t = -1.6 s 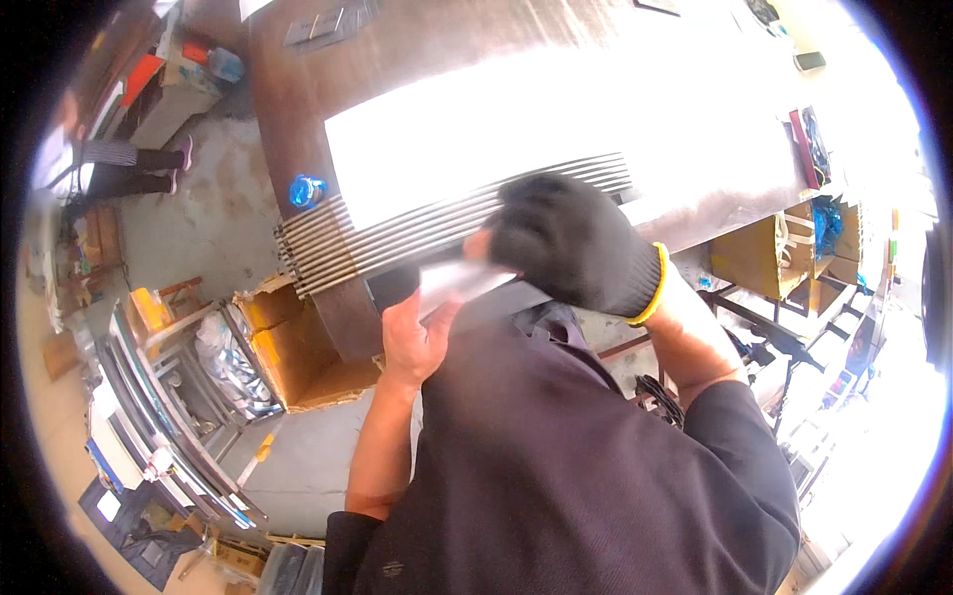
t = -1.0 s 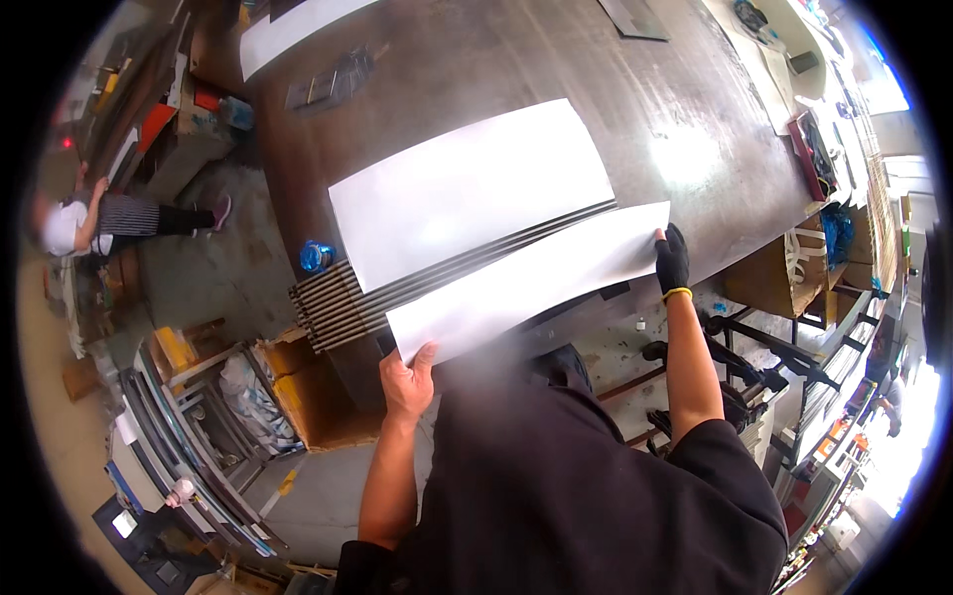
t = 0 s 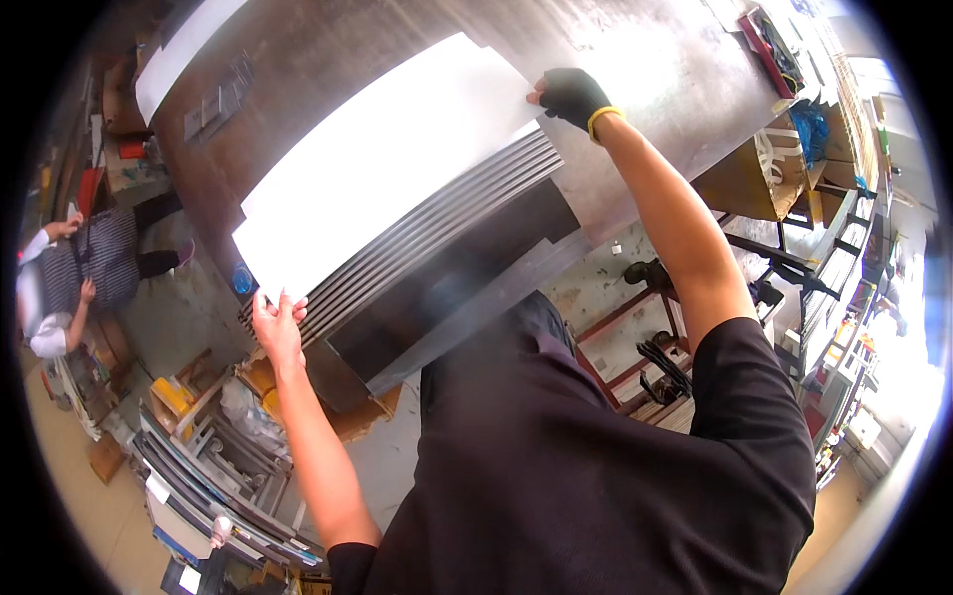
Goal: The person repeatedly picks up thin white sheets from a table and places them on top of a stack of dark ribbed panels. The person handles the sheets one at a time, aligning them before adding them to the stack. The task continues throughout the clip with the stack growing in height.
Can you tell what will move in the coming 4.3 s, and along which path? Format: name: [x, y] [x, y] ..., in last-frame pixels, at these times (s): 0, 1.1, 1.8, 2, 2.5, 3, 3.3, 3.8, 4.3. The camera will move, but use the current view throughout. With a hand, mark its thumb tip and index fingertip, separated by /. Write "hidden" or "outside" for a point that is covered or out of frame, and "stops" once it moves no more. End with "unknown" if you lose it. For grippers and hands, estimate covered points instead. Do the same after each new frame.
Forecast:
left hand: [283, 289]/[280, 284] [285, 305]/[285, 303] [296, 301]/[295, 301] [301, 295]/[299, 296] [299, 300]/[296, 299] [293, 293]/[291, 294] [303, 289]/[301, 291] [304, 286]/[304, 289] [307, 291]/[277, 298]
right hand: [531, 96]/[537, 94] [526, 119]/[538, 115] [533, 118]/[546, 114] stops

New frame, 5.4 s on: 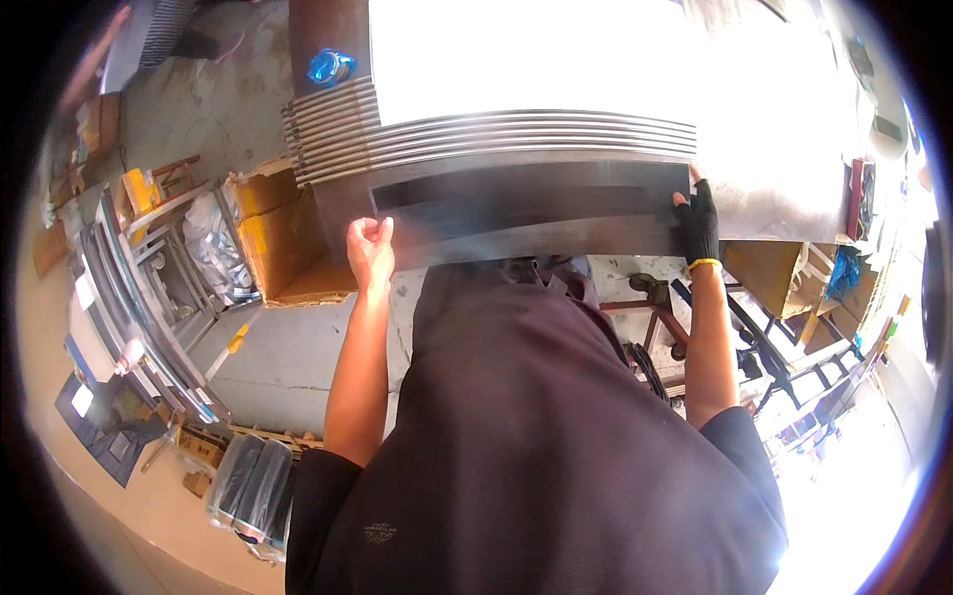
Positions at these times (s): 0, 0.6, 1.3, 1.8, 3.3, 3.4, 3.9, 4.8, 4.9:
thin sheet, white on one side and dark on the other: [529, 208] [529, 134] [547, 79] [543, 85] [539, 87] stops
left hand: [388, 221]/[372, 221] [310, 184]/[327, 162] [361, 104]/[361, 97] [362, 123]/[358, 115] [354, 128]/[351, 123] [355, 129]/[351, 123] [358, 129]/[353, 123] [370, 129]/[365, 126] [369, 128]/[366, 128]
right hand: [676, 194]/[677, 179] [744, 144]/[733, 131] [705, 104]/[700, 103] [688, 113]/[695, 115] stops

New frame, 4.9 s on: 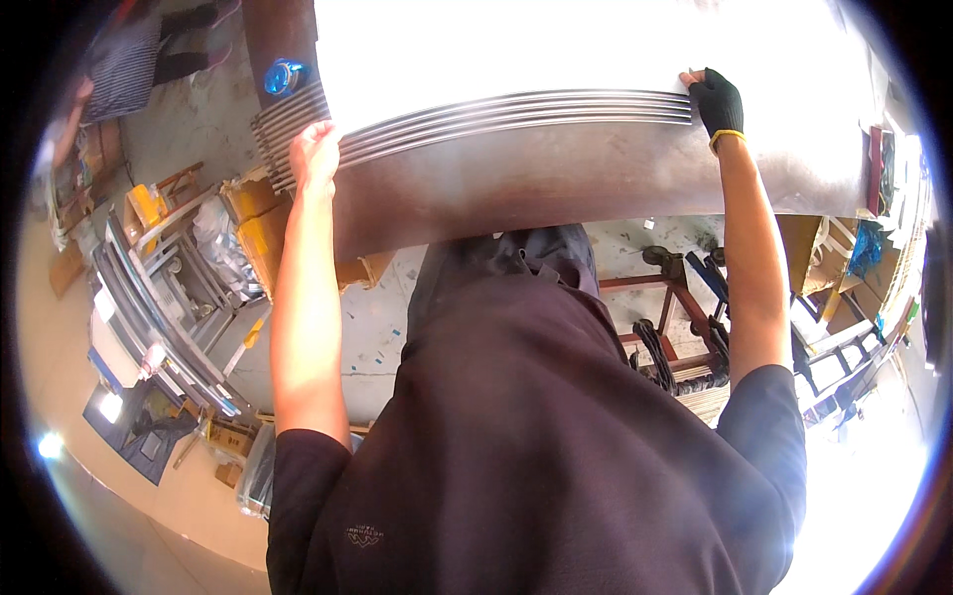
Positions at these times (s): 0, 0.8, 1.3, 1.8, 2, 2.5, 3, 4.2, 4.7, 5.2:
left hand: [338, 127]/[336, 126] [327, 133]/[325, 132] [335, 128]/[332, 127] [341, 126]/[338, 127] [341, 126]/[338, 128] [344, 125]/[340, 128] [349, 128]/[324, 134] [368, 138]/[324, 108] [372, 154]/[339, 114] [306, 133]/[295, 117]
right hand: [681, 75]/[688, 81] [680, 75]/[688, 80] [681, 75]/[689, 81] [684, 76]/[692, 81] [684, 76]/[692, 80] [684, 76]/[692, 83] [684, 76]/[695, 83] [620, 146]/[634, 120] [618, 218]/[635, 203] [692, 188]/[693, 185]

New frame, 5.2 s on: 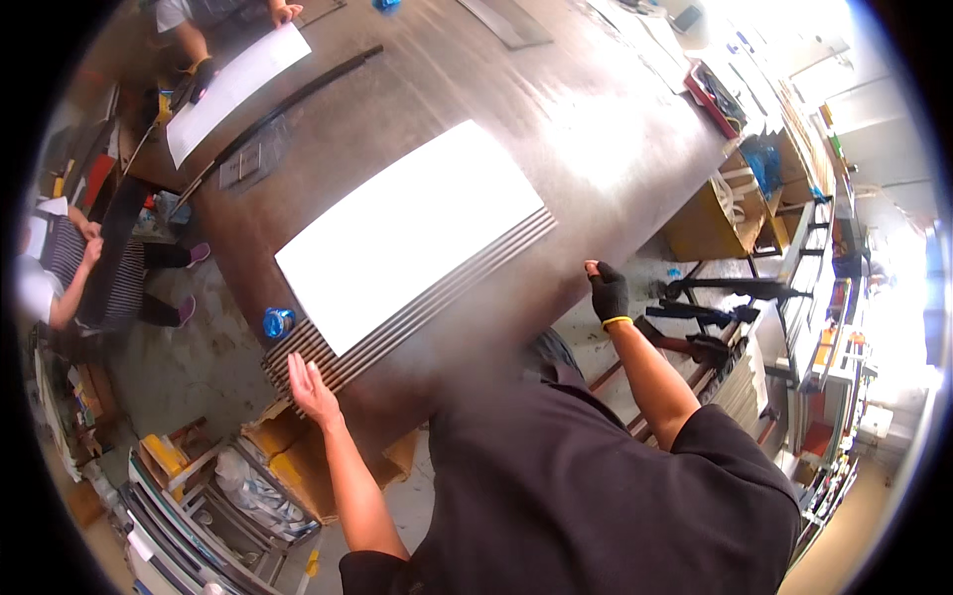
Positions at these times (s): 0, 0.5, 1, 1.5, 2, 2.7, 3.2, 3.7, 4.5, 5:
stack of dark glossy sheets: [503, 18] [503, 18] [503, 18] [508, 19] [535, 46] [536, 31] [530, 26] stops
left hand: [308, 366]/[292, 357] [439, 322]/[444, 327] [517, 259]/[503, 258] [553, 240]/[541, 240] [556, 177]/[543, 171] [544, 92]/[527, 68] [538, 83]/[530, 72] stops
right hand: [589, 265]/[590, 263] [565, 94]/[565, 97] [515, 52]/[510, 42] [519, 49]/[509, 44] [537, 90]/[532, 86] [560, 101]/[557, 85] [561, 101]/[562, 83] [556, 86]/[555, 79] [561, 99]/[562, 83] [559, 91]/[560, 80]

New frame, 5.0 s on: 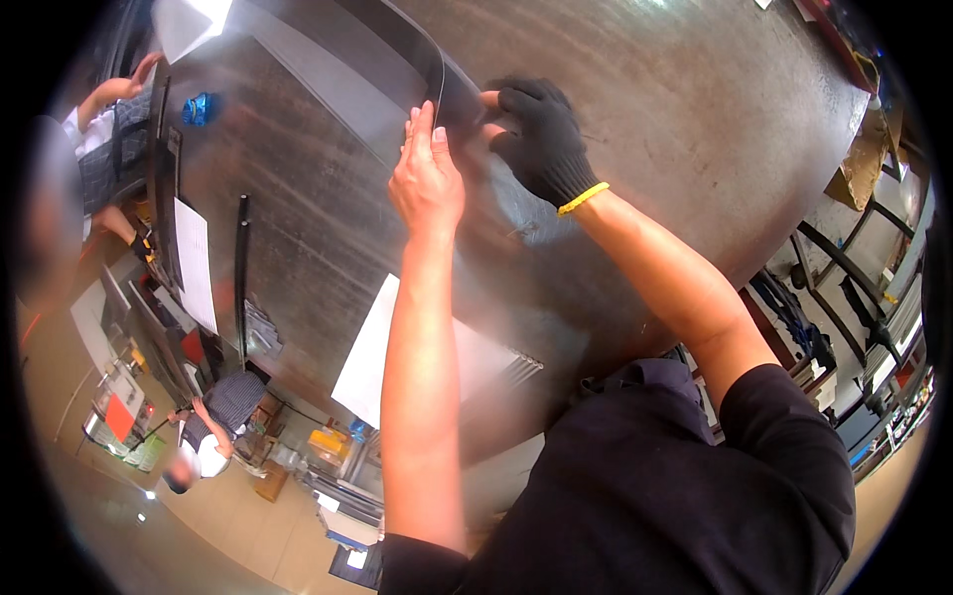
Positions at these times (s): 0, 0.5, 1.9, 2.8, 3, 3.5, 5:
bunch of dark glossy sheets: [390, 54] [389, 52] [391, 54] [390, 55] [392, 52] [389, 53] [243, 21]
right hand: [496, 131]/[489, 100] [483, 114]/[477, 99] [458, 112]/[464, 98] [457, 125]/[458, 100] [457, 123]/[456, 101] [447, 123]/[454, 100] outside

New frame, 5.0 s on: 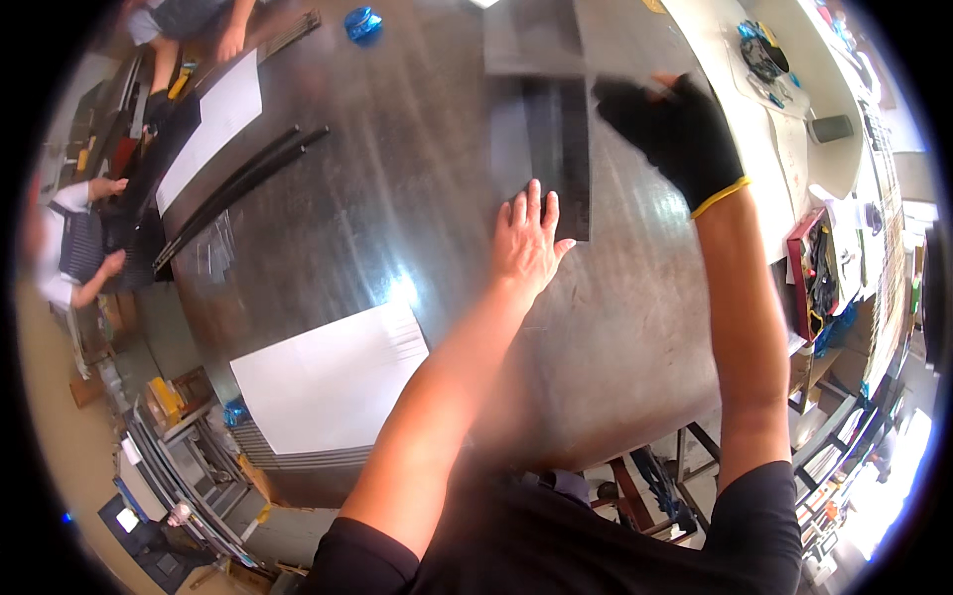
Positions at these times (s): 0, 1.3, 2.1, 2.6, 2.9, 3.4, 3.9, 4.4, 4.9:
bunch of dark glossy sheets: [536, 37] outside [635, 368] [513, 485] [414, 492] [384, 495] [400, 499] [394, 484] [394, 474]
left hand: [569, 240]/[553, 193] [588, 161]/[559, 99] [599, 306]/[623, 313] [468, 391]/[496, 407] [368, 455]/[394, 429] [275, 492]/[281, 474] [328, 514]/[321, 504] [342, 506]/[340, 506] [331, 510]/[341, 495]
right hand: [666, 74]/[642, 88] [796, 88]/[777, 82] [647, 545]/[654, 532] outside/[558, 591] [558, 576]/[557, 561] [581, 486]/[563, 468] [514, 455]/[516, 437] [487, 455]/[492, 439] [360, 512]/[340, 498]

